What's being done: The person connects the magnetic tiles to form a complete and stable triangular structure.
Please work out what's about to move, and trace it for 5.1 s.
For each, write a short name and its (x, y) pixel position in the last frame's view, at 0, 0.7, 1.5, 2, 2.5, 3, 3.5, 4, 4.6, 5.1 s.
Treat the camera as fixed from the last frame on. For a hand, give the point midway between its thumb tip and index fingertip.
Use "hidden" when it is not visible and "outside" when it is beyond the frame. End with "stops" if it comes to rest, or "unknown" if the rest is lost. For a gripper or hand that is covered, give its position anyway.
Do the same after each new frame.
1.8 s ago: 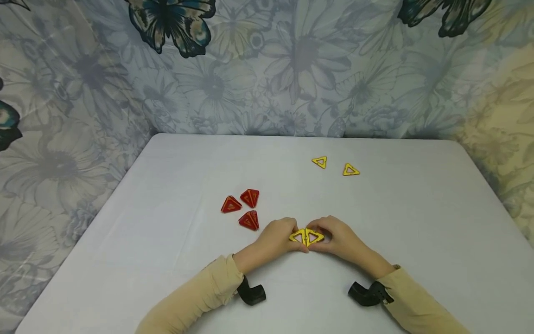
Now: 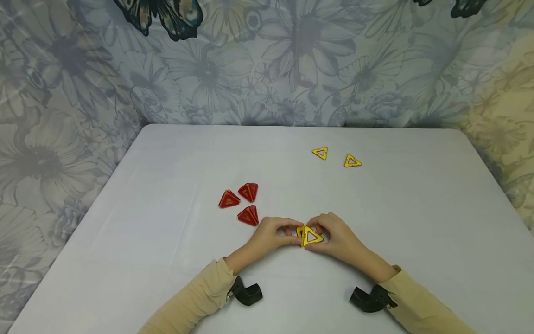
yellow and red triangular magnetic tile: (321, 152) (321, 152) (321, 152) (321, 152) (319, 155) (320, 159) (322, 168) (324, 183) (323, 200) (316, 216)
right hand: (314, 240) (332, 200) (333, 158) (332, 151) (330, 155) (331, 159) (333, 168) (335, 185) (335, 202) (328, 218)

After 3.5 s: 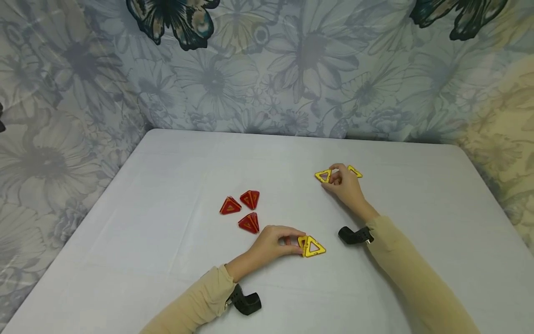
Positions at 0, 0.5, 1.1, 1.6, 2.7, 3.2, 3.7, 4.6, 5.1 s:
yellow and red triangular magnetic tile: (302, 244) (302, 243) (299, 237) (299, 236) (301, 237) (303, 238) (305, 239) (306, 238) (316, 248)
yellow and red triangular magnetic tile: (324, 176) (326, 192) (325, 208) (318, 224) (316, 228) (315, 230) (314, 233) (315, 233) (315, 240)
right hand: (334, 177) (336, 193) (336, 211) (329, 226) (328, 229) (329, 232) (328, 238) (324, 237) (323, 239)

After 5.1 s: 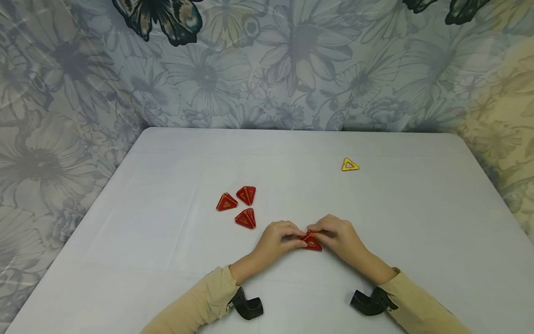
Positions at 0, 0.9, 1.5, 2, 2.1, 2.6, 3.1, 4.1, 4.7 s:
yellow and red triangular magnetic tile: (350, 165) (350, 165) (350, 165) (349, 165) (350, 165) (354, 163) (349, 184) (325, 235) (321, 236)
right hand: (319, 234) (348, 191) (360, 161) (356, 164) (356, 164) (360, 161) (353, 185) (329, 238) (328, 238)

